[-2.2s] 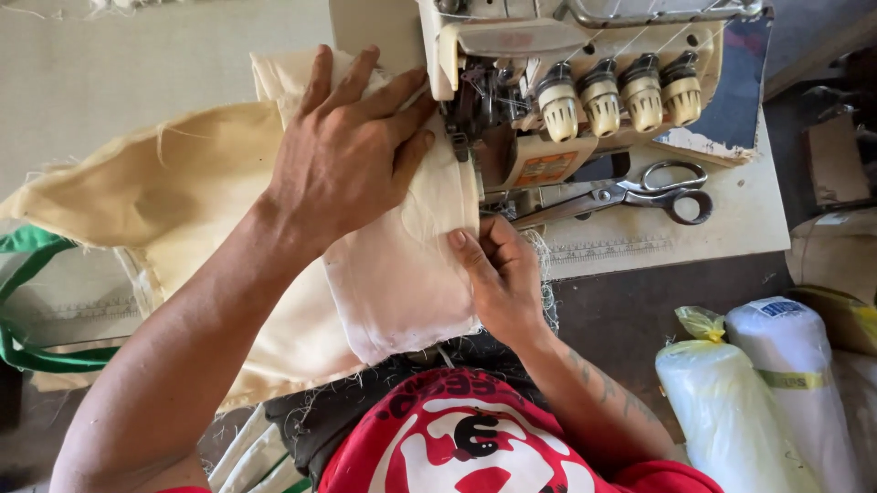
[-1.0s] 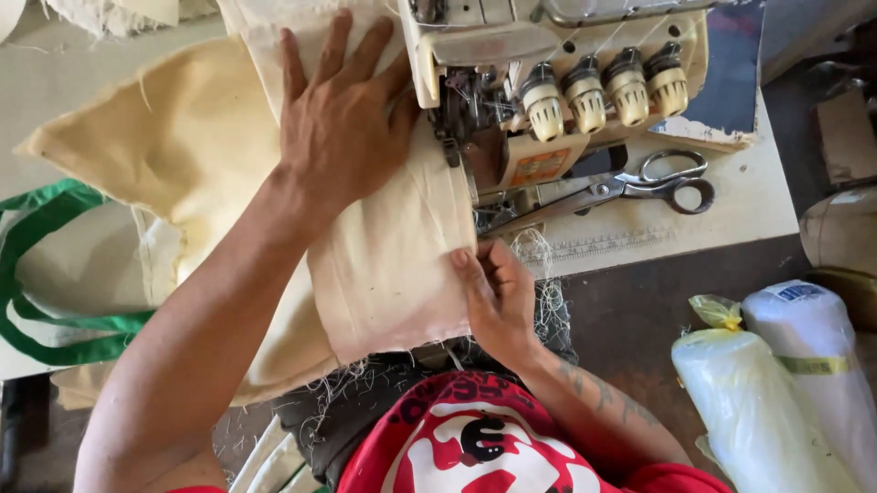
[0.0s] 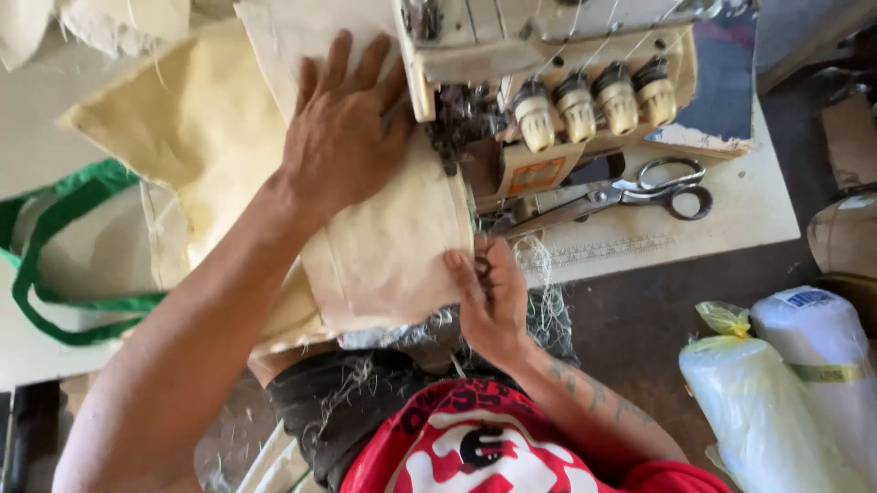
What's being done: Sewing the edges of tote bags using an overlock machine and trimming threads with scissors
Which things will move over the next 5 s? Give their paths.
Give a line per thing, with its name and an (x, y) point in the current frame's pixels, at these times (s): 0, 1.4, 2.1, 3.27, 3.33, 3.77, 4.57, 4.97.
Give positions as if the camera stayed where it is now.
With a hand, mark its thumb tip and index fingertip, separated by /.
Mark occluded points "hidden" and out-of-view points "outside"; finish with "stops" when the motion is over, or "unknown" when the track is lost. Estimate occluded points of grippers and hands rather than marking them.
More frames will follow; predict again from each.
cream and yellow tote bag with green handles: (260, 164) (248, 136) (205, 237) outside outside outside (276, 276) (300, 283)
large metal scissors: (603, 196) (607, 200) (627, 242) (613, 207) stops
left hand: (415, 101)/(412, 45) (404, 211)/(446, 171) (393, 237)/(381, 182) outside outside outside (435, 207)/(432, 195) (417, 175)/(400, 175)
right hand: (457, 261)/(456, 261) (548, 230)/(558, 210) (562, 240)/(591, 245) (431, 336)/(423, 275) (350, 424)/(313, 332) outside (432, 331)/(457, 283) (445, 283)/(465, 273)

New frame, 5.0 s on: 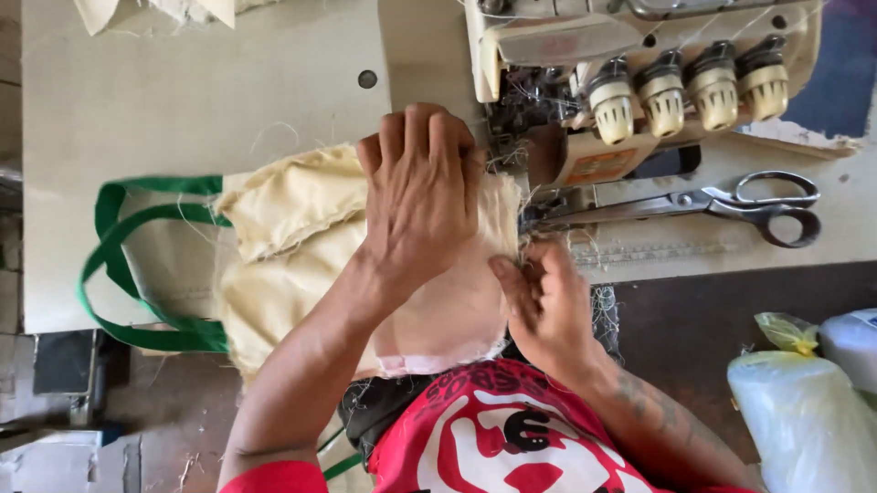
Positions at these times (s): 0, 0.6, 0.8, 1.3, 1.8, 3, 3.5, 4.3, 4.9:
cream and yellow tote bag with green handles: (354, 260) (356, 248) (349, 237) (354, 249) (353, 258) (362, 226) (345, 192) (333, 169) (330, 155)
left hand: (478, 158)/(460, 157) (481, 212)/(486, 190) (479, 191)/(486, 174) (484, 189)/(489, 153) (479, 186)/(486, 138) (469, 116)/(481, 66) (452, 25)/(443, 22) (458, 232)/(474, 225) (453, 235)/(495, 213)
right hand: (495, 271)/(517, 262) (491, 262)/(543, 168) (488, 266)/(513, 252) (502, 256)/(519, 278) (500, 257)/(528, 286) (510, 262)/(510, 277) (498, 235)/(507, 253) (494, 240)/(500, 257) (508, 211)/(508, 241)

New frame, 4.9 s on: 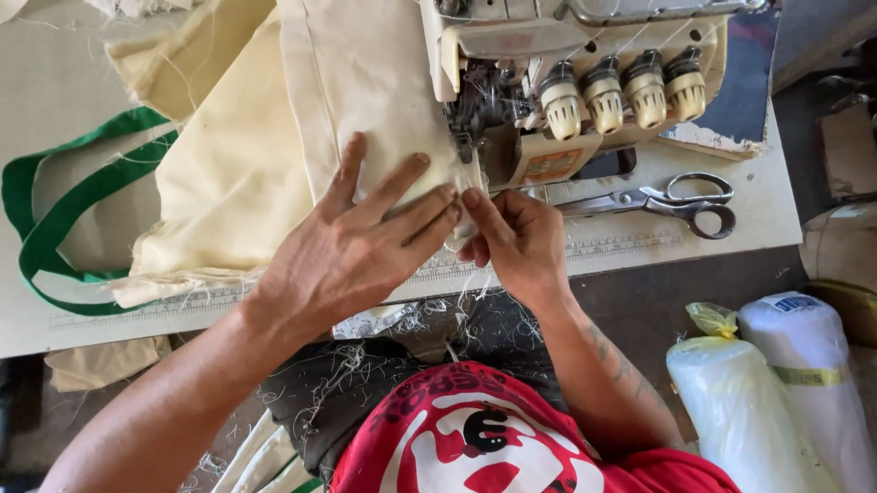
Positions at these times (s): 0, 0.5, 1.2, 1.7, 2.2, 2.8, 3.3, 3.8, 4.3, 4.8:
cream and yellow tote bag with green handles: (288, 144) (271, 108) (214, 195) (246, 313) (219, 385) outside (110, 445) (332, 297) (324, 289) (326, 271)
large metal scissors: (628, 200) (628, 200) (649, 245) (602, 239) (671, 224) (664, 203) stops
left hand: (417, 226)/(457, 201) (415, 178)/(450, 148) (417, 228)/(388, 155) (390, 218)/(365, 146) unknown
right hand: (469, 200)/(470, 230) (521, 210)/(520, 216) (594, 235)/(607, 234) (483, 199)/(514, 201) (602, 228)/(586, 204) (313, 445)/(347, 417) (211, 446)/(231, 417) (455, 268)/(477, 291) (455, 261)/(477, 178) (464, 263)/(469, 274)

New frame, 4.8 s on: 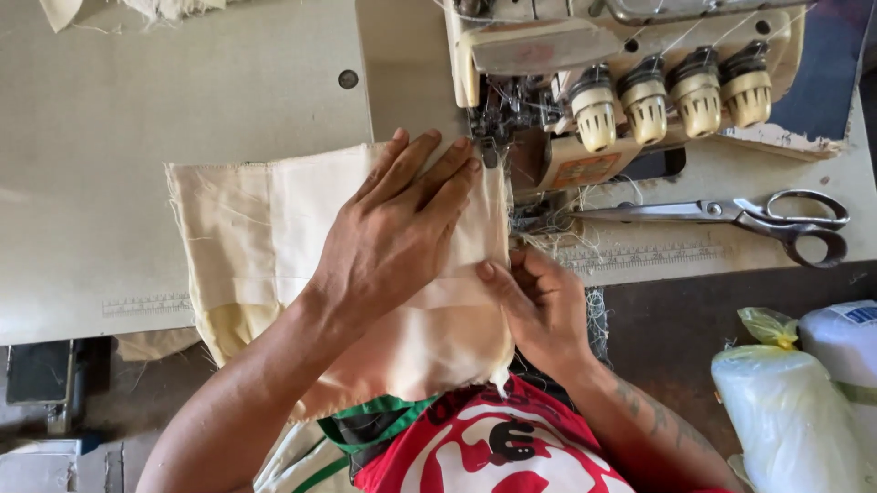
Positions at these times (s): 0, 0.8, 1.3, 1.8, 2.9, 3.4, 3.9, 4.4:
cream and yellow tote bag with green handles: (343, 281) (355, 274) (346, 221) (325, 219) (319, 143) (296, 176) (273, 208) (250, 241)
large metal scissors: (715, 211) (715, 211) (715, 211) (715, 211) (715, 211) (715, 211) (699, 220) (631, 264)
left hand: (454, 194)/(474, 163) (464, 151)/(467, 112) (448, 66)/(458, 51) (235, 284)/(210, 262) (441, 92)/(461, 57) unknown
right hand: (482, 274)/(487, 285) (494, 254)/(514, 286) (490, 244)/(494, 264) (476, 262)/(469, 254) (492, 238)/(483, 240) (503, 207)/(497, 219) (638, 223)/(663, 205) (491, 211)/(524, 186)

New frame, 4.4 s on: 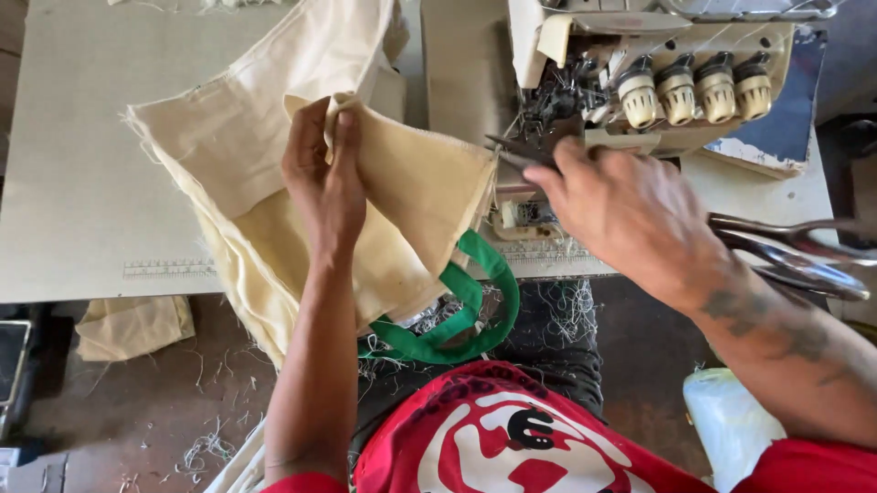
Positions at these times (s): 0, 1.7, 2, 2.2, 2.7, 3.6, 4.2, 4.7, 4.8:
cream and yellow tote bag with green handles: (322, 192) outside outside (282, 263) (406, 231) (392, 235) (398, 229) (407, 210) (405, 191)
large metal scissors: (671, 219) hidden hidden (677, 202) stops
left hand: (348, 111)/(352, 103) outside outside (433, 149)/(442, 124) (527, 194)/(536, 175) (517, 164)/(530, 137) (511, 112)/(510, 103) (516, 86)/(521, 27) (513, 65)/(524, 12)
right hand: (540, 183)/(566, 166) outside (256, 415)/(301, 402) (440, 257)/(445, 258) (523, 228)/(537, 166) (524, 258)/(532, 274) (527, 257)/(528, 258) (527, 250)/(529, 261) (527, 235)/(528, 246)

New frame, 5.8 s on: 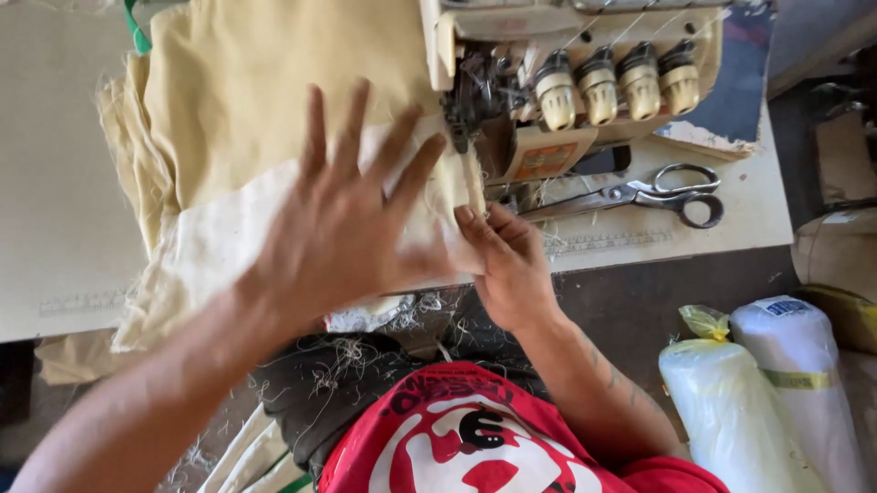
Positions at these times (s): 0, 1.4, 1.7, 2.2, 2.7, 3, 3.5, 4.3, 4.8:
cream and yellow tote bag with green handles: (288, 144) (272, 109) (262, 83) (233, 91) (215, 202) (202, 213) (208, 237) outside (275, 271)
large metal scissors: (618, 193) (618, 193) (618, 193) (614, 204) (634, 238) (604, 246) (593, 208) (616, 206) (632, 205)
left hand: (451, 271)/(458, 154) (398, 203)/(448, 181) (398, 171)/(444, 148) (396, 111)/(419, 84) (386, 217)/(384, 174) (327, 287)/(375, 252) (44, 378)/outside outside (389, 168)/(400, 163)
right hand: (463, 219)/(443, 211) (461, 178)/(463, 208) (479, 182)/(477, 207) (566, 229)/(588, 189) (531, 221)/(552, 207) (528, 229)/(542, 213) (572, 220)/(558, 197) outside (408, 233)/(412, 230)

